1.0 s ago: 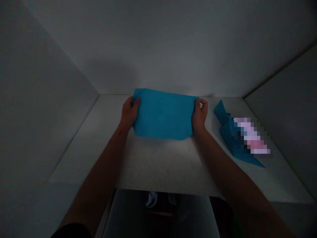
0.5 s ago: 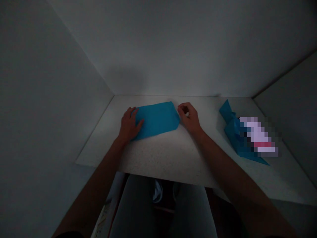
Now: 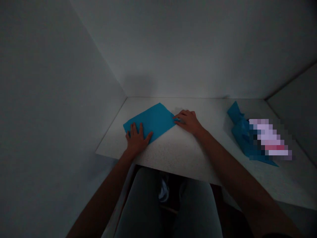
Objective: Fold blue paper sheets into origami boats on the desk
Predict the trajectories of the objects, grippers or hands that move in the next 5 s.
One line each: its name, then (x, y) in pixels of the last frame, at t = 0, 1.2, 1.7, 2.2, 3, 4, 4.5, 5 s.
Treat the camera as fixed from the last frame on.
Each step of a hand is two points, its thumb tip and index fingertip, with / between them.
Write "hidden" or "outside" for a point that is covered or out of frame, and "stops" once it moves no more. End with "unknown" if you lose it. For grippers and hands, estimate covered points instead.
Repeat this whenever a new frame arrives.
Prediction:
blue paper sheet: (151, 124) (128, 129) stops
blue origami boat paper: (248, 141) (248, 141) (236, 137) (173, 116) (178, 120) (173, 116) (179, 110) (179, 109)
left hand: (151, 133)/(141, 124) (216, 127)/(206, 121) (229, 124)/(222, 129) (171, 109)/(169, 112) (175, 112)/(176, 110) (165, 101)/(165, 107) (177, 107)/(168, 103) (174, 109)/(171, 112)
right hand: (174, 121)/(173, 118) (182, 109)/(181, 112) (181, 108)/(181, 112) unknown

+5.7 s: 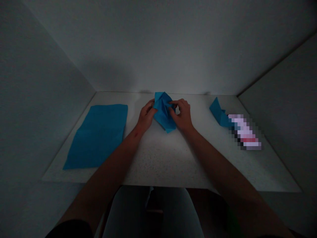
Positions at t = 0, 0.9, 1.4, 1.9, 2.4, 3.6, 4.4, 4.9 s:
blue origami boat paper: (164, 111) (166, 108) (168, 110) (164, 105) (164, 108) (174, 113) (173, 115) (169, 116)
left hand: (159, 106)/(156, 110) (155, 100)/(149, 105) (152, 99)/(148, 103) (147, 97)/(147, 101) (153, 100)/(155, 102) (164, 114)/(160, 100) (155, 109)/(145, 101) (139, 101)/(138, 100)
right hand: (169, 108)/(169, 104) (185, 100)/(186, 110) unknown

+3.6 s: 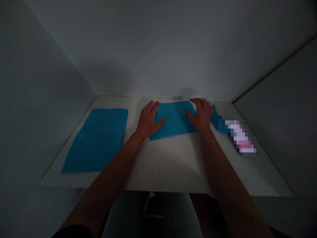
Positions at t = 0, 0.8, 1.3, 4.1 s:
blue origami boat paper: (174, 119) (168, 119) (160, 118) (97, 139)
blue origami boat paper: (219, 122) (219, 122) (219, 122) (195, 109)
left hand: (163, 118)/(160, 105) (155, 114)/(145, 106) (140, 106)/(139, 105) (197, 104)/(192, 103)
right hand: (186, 109)/(189, 100) (181, 113)/(185, 105) (185, 108)/(187, 101) unknown

